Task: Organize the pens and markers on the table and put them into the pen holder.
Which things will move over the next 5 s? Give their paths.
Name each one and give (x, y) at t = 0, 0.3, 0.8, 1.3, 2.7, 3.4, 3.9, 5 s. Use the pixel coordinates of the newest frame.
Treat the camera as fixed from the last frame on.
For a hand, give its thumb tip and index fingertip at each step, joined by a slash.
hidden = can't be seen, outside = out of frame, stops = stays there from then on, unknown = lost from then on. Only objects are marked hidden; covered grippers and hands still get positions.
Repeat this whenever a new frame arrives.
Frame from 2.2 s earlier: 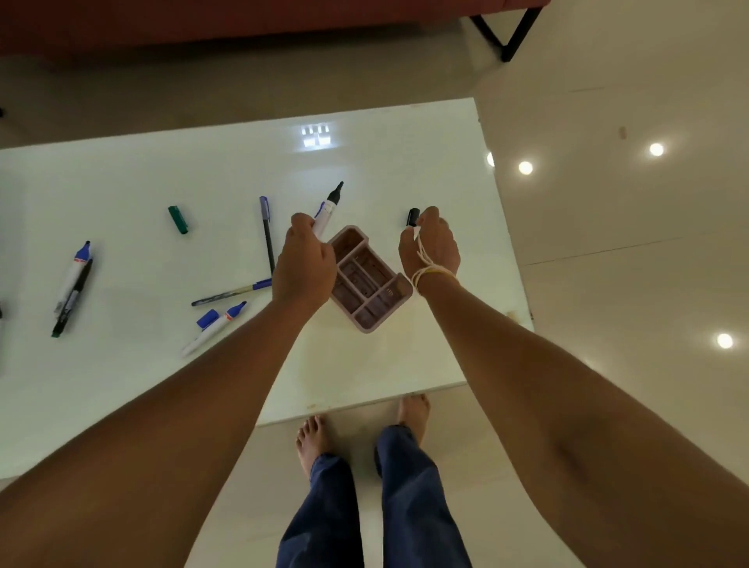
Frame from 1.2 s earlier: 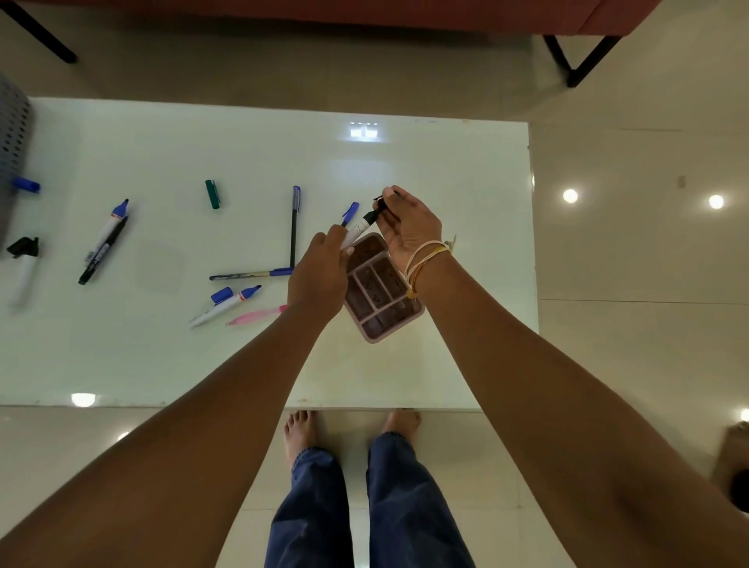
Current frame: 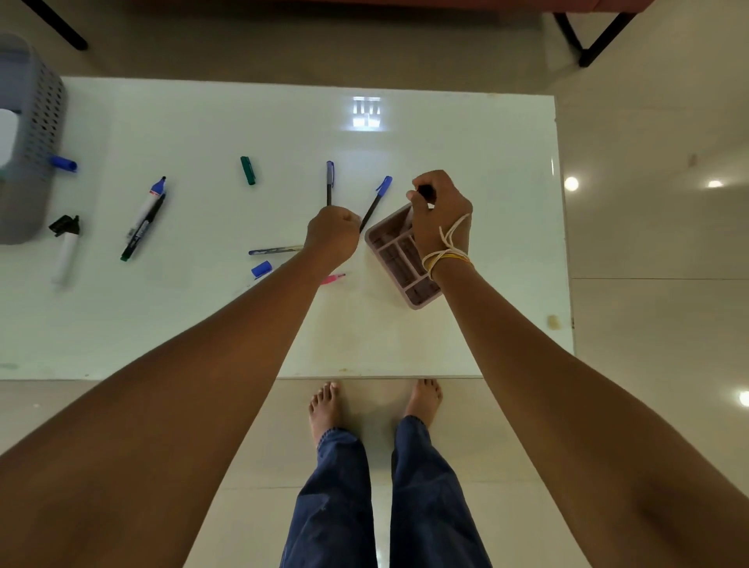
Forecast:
white marker with blue tip: (271, 275) (271, 275) (270, 274) (254, 284) (266, 258) (273, 255) (312, 258) (393, 238)
blue marker cap: (261, 269) (261, 269) (261, 269) (261, 269) (308, 229) (297, 230) (322, 221) (419, 192)
left hand: (351, 216)/(356, 231) (309, 232)/(314, 240) (247, 274)/(256, 280) (220, 294)/(228, 296) (242, 280)/(244, 274) (246, 279)/(251, 275) (293, 289)/(302, 288) (331, 268)/(328, 273)
right hand: (417, 194)/(419, 185) (398, 186)/(416, 165) (314, 281)/(312, 261) (280, 260)/(283, 249) (310, 238)/(312, 227) (300, 224)/(296, 220) (313, 234)/(308, 218) (419, 173)/(400, 208)

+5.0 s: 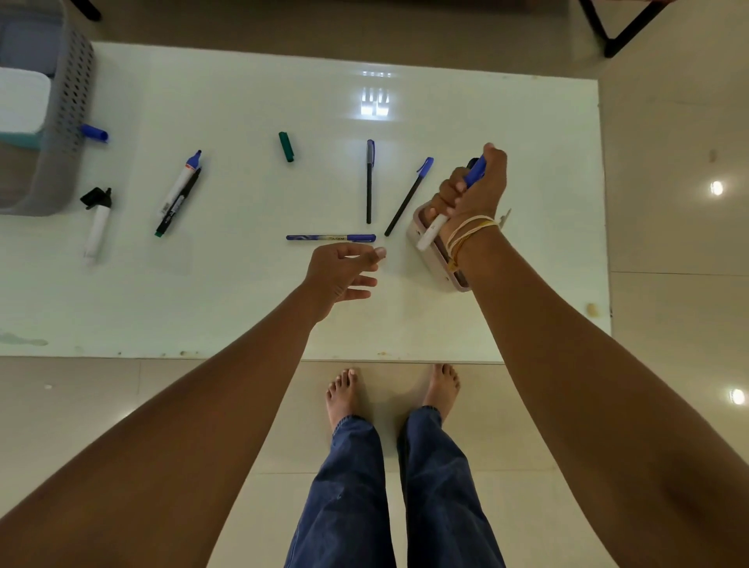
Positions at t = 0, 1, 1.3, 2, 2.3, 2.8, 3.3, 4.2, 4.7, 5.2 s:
white marker with blue tip: (442, 219) (451, 197) stops
blue marker cap: (476, 171) (460, 181) stops
blue pen with patterned barrel: (331, 238) (331, 238) (331, 238) (338, 220) (341, 260) (344, 270) (356, 275) (466, 231) (439, 226) (441, 223)
pink pen: (344, 267) (344, 267) (344, 267) (344, 267) (333, 268) (333, 267) (354, 287) (465, 250) (445, 236) (451, 229)
left hand: (383, 247)/(376, 253) (348, 254)/(346, 264) (308, 268)/(312, 272) (280, 272)/(285, 273) (311, 275)/(313, 277) (315, 277)/(318, 271) (334, 276)/(316, 266) (447, 274)/(427, 260) (411, 295)/(388, 287) (391, 297)/(370, 290)
right hand: (481, 150)/(462, 185) (452, 197)/(462, 191) (368, 229)/(369, 219) (368, 234)/(358, 231) (366, 264)/(362, 255) (363, 271)/(365, 270) (381, 303)/(373, 302) (518, 247)/(523, 241) (477, 222)/(473, 218) (459, 208)/(467, 223)

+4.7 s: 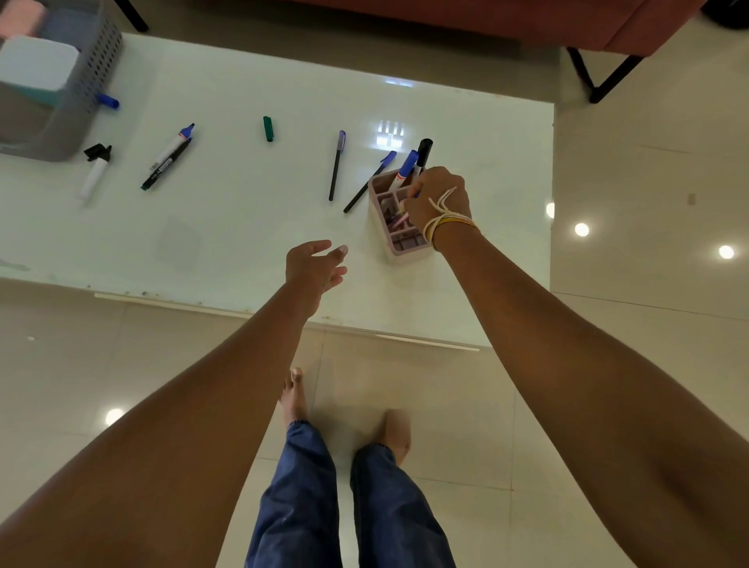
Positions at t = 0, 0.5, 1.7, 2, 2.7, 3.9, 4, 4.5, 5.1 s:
pink pen holder with compartments: (401, 214) (401, 214) (290, 229) (258, 189) (249, 177) stops
blue pen with patterned barrel: (400, 214) (401, 214) (226, 159) stops
pink pen: (400, 220) (409, 217) (233, 176) stops
black pen with gray-blue cap: (337, 165) (337, 165) (337, 165) (337, 165) (323, 152) (298, 149) (280, 138) (202, 127) (210, 150)
black pen with bright blue cap: (370, 182) (370, 182) (370, 182) (370, 182) (370, 182) (284, 137) (264, 127) (178, 112) (191, 156)
gray-blue pen cap: (342, 142) (342, 142) (342, 142) (342, 142) (327, 144) (303, 136) (284, 124) (250, 117) (203, 107)
left hand: (346, 250)/(331, 247) (328, 251)/(315, 248) (250, 246)/(261, 260) (218, 226)/(232, 241) (226, 260)/(211, 206) (224, 252)/(225, 235) (181, 168)/(184, 169) (168, 113)/(172, 91) (183, 120)/(193, 114)
right hand: (410, 192)/(410, 191) (394, 177)/(403, 194) (307, 243)/(316, 241) (272, 201)/(281, 201) (315, 168)/(331, 161) (291, 159)/(302, 171) (275, 152)/(287, 164) (202, 141)/(220, 138) (206, 138)/(198, 149)

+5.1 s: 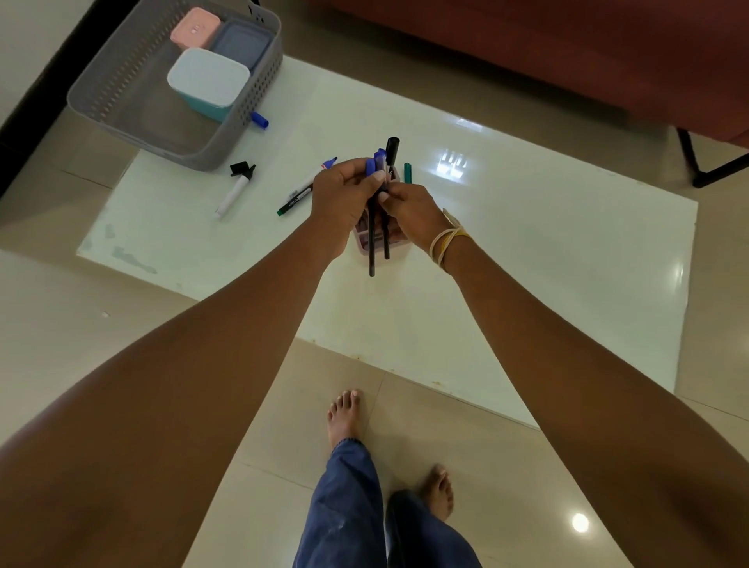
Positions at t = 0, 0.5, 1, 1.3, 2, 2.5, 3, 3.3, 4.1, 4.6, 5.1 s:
pink pen holder with compartments: (379, 225) (379, 225) (379, 225) (378, 216) (375, 215) (347, 214) (345, 212) (355, 211) (354, 202) (354, 202) (359, 207)
black pen with gray-blue cap: (384, 208) (404, 160) (423, 170) (425, 170) (414, 206) (348, 196) (348, 196) (348, 196) (387, 192) (390, 193) (513, 215)
black pen with bright blue cap: (371, 214) (394, 160) (415, 172) (414, 177) (519, 208) stops
gray-blue pen cap: (382, 162) (410, 116) (440, 144) (445, 142) (424, 175) (410, 195) (405, 211) (412, 202) (403, 177) (398, 180) (389, 176)
left hand: (377, 180)/(379, 172) (403, 139)/(397, 122) (344, 213)/(345, 203) (361, 225)/(343, 214) (362, 233)/(346, 217) (341, 220)/(320, 203) (334, 225)/(313, 201) (340, 219)/(315, 203) (391, 192)/(388, 188) (388, 194)/(385, 194) (343, 210)/(338, 200)
right hand: (381, 195)/(367, 202) (394, 147)/(390, 158) (420, 158)/(414, 170) (414, 165)/(419, 164) (400, 210)/(408, 207) (424, 205)/(417, 201) (410, 213)/(413, 209) (408, 205)/(415, 203) (420, 170)/(407, 170) (407, 174)/(396, 175) (387, 216)/(393, 219)

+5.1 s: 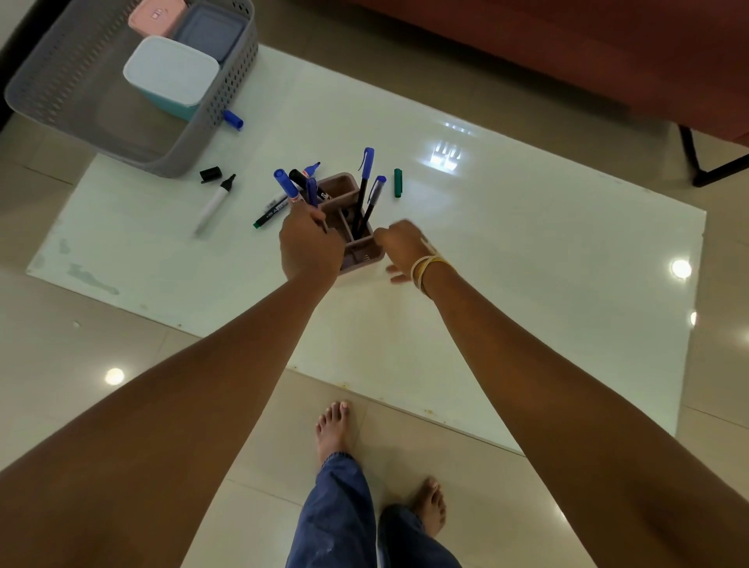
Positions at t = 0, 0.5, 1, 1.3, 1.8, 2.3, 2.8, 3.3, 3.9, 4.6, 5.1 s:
pink pen holder with compartments: (344, 223) (358, 236) (472, 235) (470, 229) stops
slim black marker with green end: (274, 212) (274, 212) (274, 212) (274, 212) (274, 212) (285, 191) (296, 224) (310, 187) (326, 180) (351, 190) (491, 220)
green marker cap: (398, 183) (398, 183) (398, 183) (398, 183) (378, 189) (359, 194) (353, 199) (364, 170) (365, 155) (378, 165) (528, 189)
left hand: (325, 228)/(320, 216) (345, 244)/(331, 243) unknown
right hand: (375, 233)/(381, 234) (395, 261)/(383, 269) (480, 271)/(469, 276) (428, 284)/(430, 294) (383, 188)/(408, 158) (360, 202)/(365, 192) (351, 207)/(358, 196) (363, 171)/(369, 161) (364, 158)/(367, 147) (352, 186)/(382, 150) (505, 211)/(549, 170)

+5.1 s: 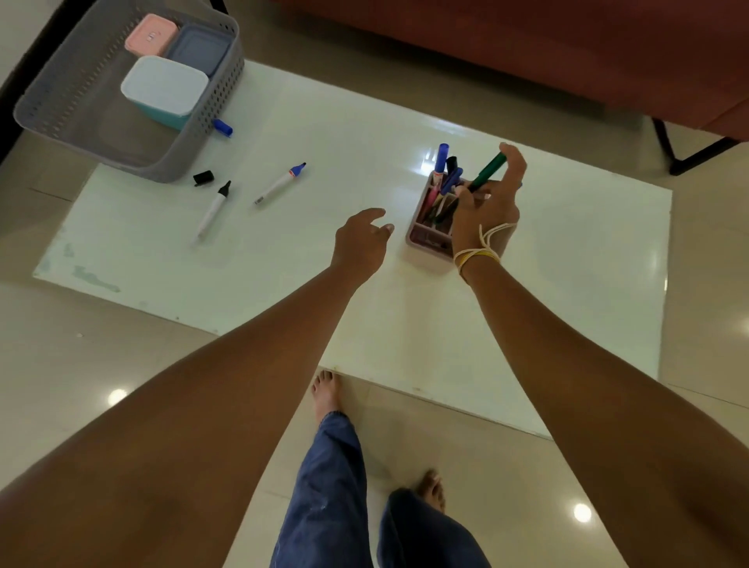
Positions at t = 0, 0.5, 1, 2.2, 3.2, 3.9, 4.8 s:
slim black marker with green end: (459, 199) (451, 211) hidden hidden (435, 241) stops
green marker cap: (490, 169) (479, 182) hidden hidden (461, 246) (461, 246) hidden
white marker with blue tip: (281, 184) (281, 184) (281, 184) (252, 135) (250, 140) (296, 189) (444, 197)
blue marker cap: (222, 128) (222, 128) (222, 128) (222, 128) (252, 159) (285, 173) (470, 160)
left hand: (389, 226)/(383, 215) (367, 253)/(365, 247) (337, 246)/(335, 241) (205, 176)/(194, 169) (228, 132)/(236, 139) (266, 150)/(281, 157) (354, 300)/(339, 279)
right hand: (471, 191)/(507, 150) (461, 199)/(485, 164) (440, 179)/(428, 174) (250, 139)/(257, 134) (228, 145)/(236, 141) (297, 189)/(295, 194) (456, 178)/(459, 181)

